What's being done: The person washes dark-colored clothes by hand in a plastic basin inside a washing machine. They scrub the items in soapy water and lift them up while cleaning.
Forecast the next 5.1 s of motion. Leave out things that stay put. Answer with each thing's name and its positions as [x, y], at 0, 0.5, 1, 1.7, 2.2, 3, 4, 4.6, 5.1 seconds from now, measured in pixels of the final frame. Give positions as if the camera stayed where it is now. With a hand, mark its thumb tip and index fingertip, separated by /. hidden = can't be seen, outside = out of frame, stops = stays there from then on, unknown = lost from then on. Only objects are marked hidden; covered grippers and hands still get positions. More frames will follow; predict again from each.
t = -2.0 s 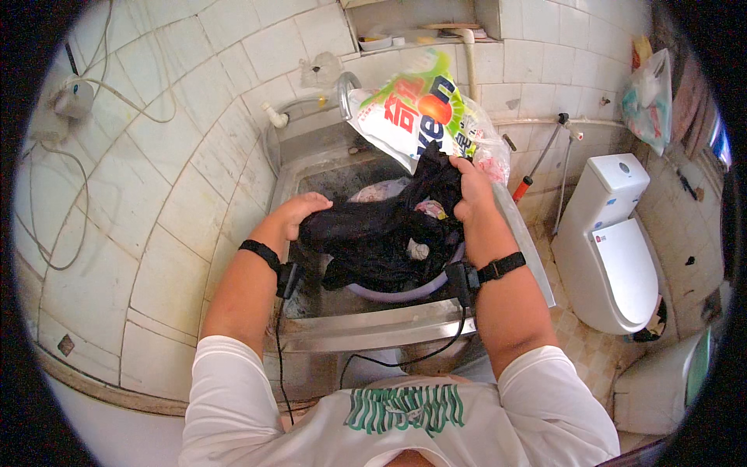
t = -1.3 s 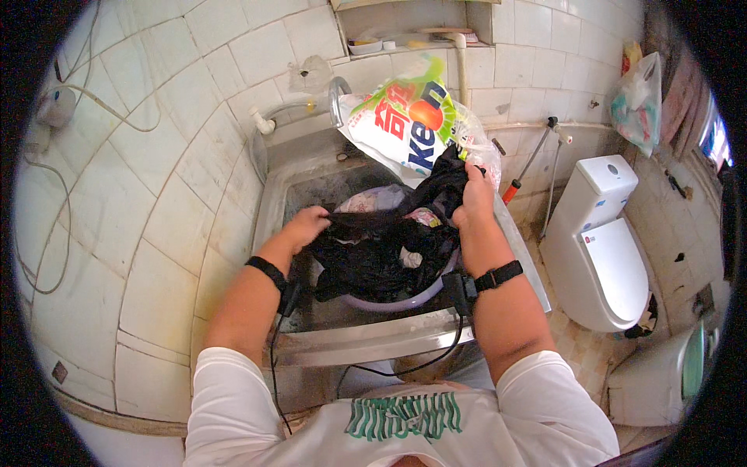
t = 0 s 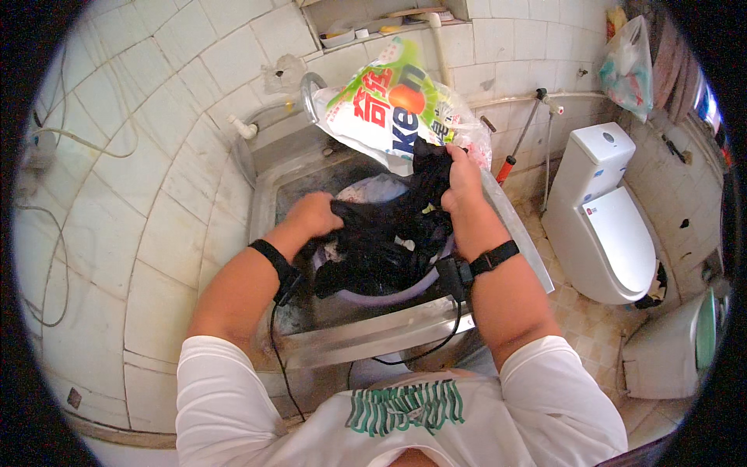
black garment: [385, 231] [379, 225] [385, 229] [395, 217] [392, 212] [364, 233] [343, 215] [368, 228] [375, 227]
left hand: [334, 222]/[326, 205] [326, 219]/[314, 197] [354, 245]/[361, 225] [390, 224]/[386, 196] [386, 210]/[380, 167] [344, 238]/[354, 226] [367, 219]/[366, 215] [359, 203]/[389, 216] [349, 216]/[358, 213]
right hand: [447, 146]/[441, 143] [445, 148]/[444, 143] [420, 158]/[416, 153] [420, 158]/[418, 154] [425, 155]/[424, 153] [386, 264]/[384, 256] [412, 262]/[408, 265] [397, 194]/[380, 188] [393, 203]/[389, 194]

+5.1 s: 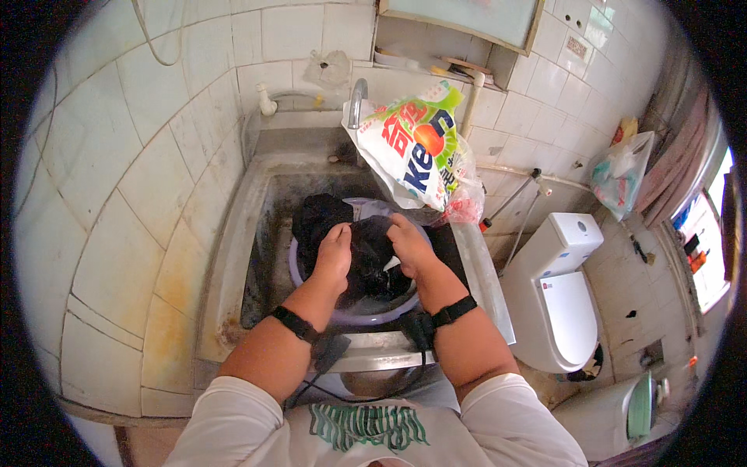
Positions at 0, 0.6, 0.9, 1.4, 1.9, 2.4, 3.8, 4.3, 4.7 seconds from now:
black garment: [364, 245] [336, 235] [330, 231] [339, 235] [336, 236] [333, 234] [346, 246] [350, 247] [360, 249]
left hand: [346, 226]/[353, 227] [357, 230]/[368, 233] [343, 229]/[357, 231] [348, 226]/[364, 231] [356, 226]/[368, 231] [350, 225]/[367, 233] [300, 205]/[307, 201] [339, 215]/[339, 215] [339, 232]/[344, 223]
right hand: [388, 228]/[384, 219] [363, 233]/[365, 225] [354, 243]/[354, 231] [360, 239]/[364, 232] [367, 231]/[369, 230] [361, 241]/[363, 235] [400, 231]/[395, 209] [422, 222]/[423, 215] [419, 218]/[416, 202]

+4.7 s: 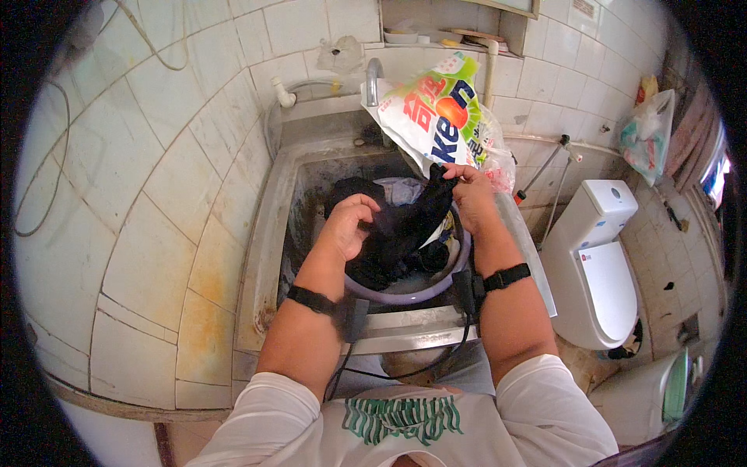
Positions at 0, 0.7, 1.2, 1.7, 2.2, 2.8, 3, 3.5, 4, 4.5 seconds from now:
black garment: [394, 228] [391, 232] [411, 223] [381, 232] [380, 231] [386, 239] [384, 232] [396, 223] [373, 221] [366, 217]
left hand: [372, 211]/[376, 202] [371, 181]/[378, 189] [415, 235]/[410, 225] [358, 189]/[358, 191] [382, 268]/[382, 251] [391, 223]/[400, 214] [371, 199]/[381, 186] [379, 192]/[397, 197] [390, 204]/[400, 208] [385, 208]/[399, 209]
right hand: [452, 191]/[446, 176] [408, 203]/[408, 196] [443, 177]/[441, 162] [422, 228]/[411, 211] [406, 271]/[402, 271] [412, 279]/[412, 269] [409, 263]/[407, 254] [408, 199]/[417, 179] [394, 204]/[403, 200] [377, 220]/[385, 216]

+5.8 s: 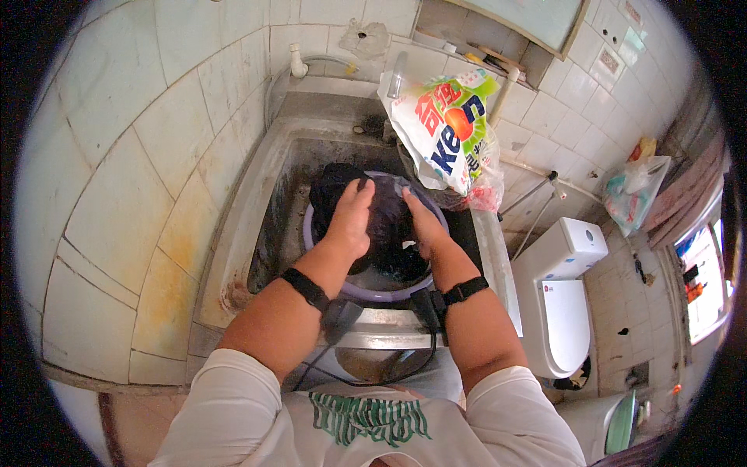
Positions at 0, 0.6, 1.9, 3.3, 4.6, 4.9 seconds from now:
left hand: [375, 180]/[371, 177] [372, 186]/[378, 192] [405, 212]/[391, 206] [376, 193]/[358, 181] [383, 224]/[380, 205] [378, 250]/[372, 216]
right hand: [405, 192]/[394, 201] [399, 195]/[399, 193] [404, 189]/[409, 201] [401, 279]/[400, 258] [392, 230]/[385, 191] [398, 257]/[392, 232]

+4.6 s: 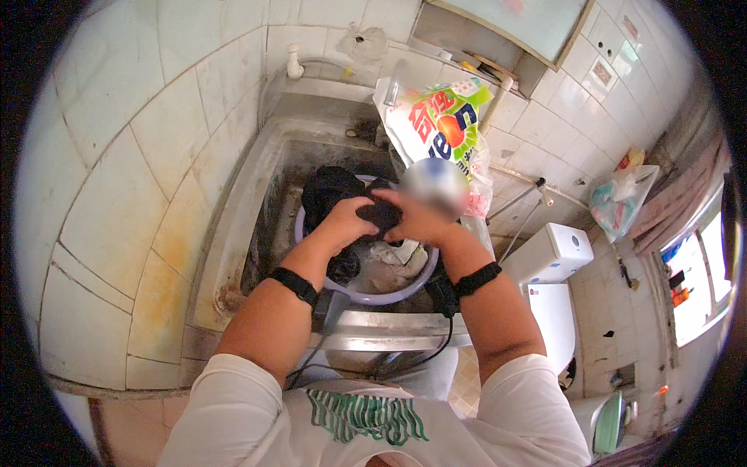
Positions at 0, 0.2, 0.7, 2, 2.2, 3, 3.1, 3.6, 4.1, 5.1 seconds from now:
black garment: [364, 215] [365, 214] [352, 212] [366, 216] [366, 215] [349, 206] [346, 202] [349, 204] [351, 205] [357, 217]
left hand: [375, 228]/[373, 209] [370, 254]/[364, 220] [354, 265]/[352, 255] [366, 202]/[374, 198] [364, 205]/[368, 199] [362, 204]/[373, 212] [360, 205]/[372, 212] [366, 208]/[373, 215] [370, 210]/[381, 219] [368, 222]/[361, 217]
right hand: [384, 235]/[378, 196] [389, 260]/[383, 236] [384, 285]/[374, 273] [391, 207]/[393, 194] [389, 212]/[393, 194] [375, 202]/[376, 209] [361, 216]/[368, 216] [379, 201]/[380, 214] [382, 199]/[383, 211] [368, 246]/[373, 241]

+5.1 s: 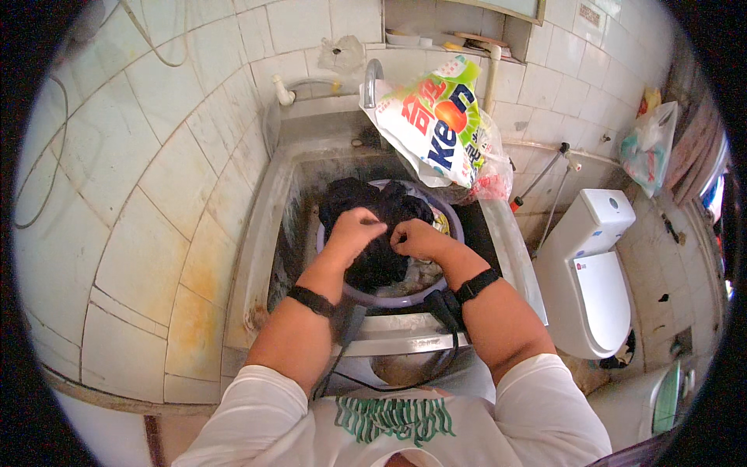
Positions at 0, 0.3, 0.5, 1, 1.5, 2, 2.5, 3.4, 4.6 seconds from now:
black garment: [373, 224] [372, 220] [372, 219] [371, 219] [376, 232] [370, 226] [375, 221] [363, 217] [358, 217]
left hand: [384, 227]/[377, 224] [386, 251]/[375, 236] [386, 263]/[378, 243] [372, 261]/[381, 257] [374, 234]/[388, 216] [346, 211]/[358, 187] [380, 210]/[382, 211] [378, 205]/[392, 214] [385, 210]/[401, 217]
right hand: [390, 250]/[395, 245] [394, 258]/[393, 245] [395, 272]/[397, 268] [401, 296]/[399, 281] [396, 279]/[387, 251] [391, 235]/[386, 221] [396, 201]/[398, 197] [380, 210]/[391, 222] [382, 212]/[388, 220]

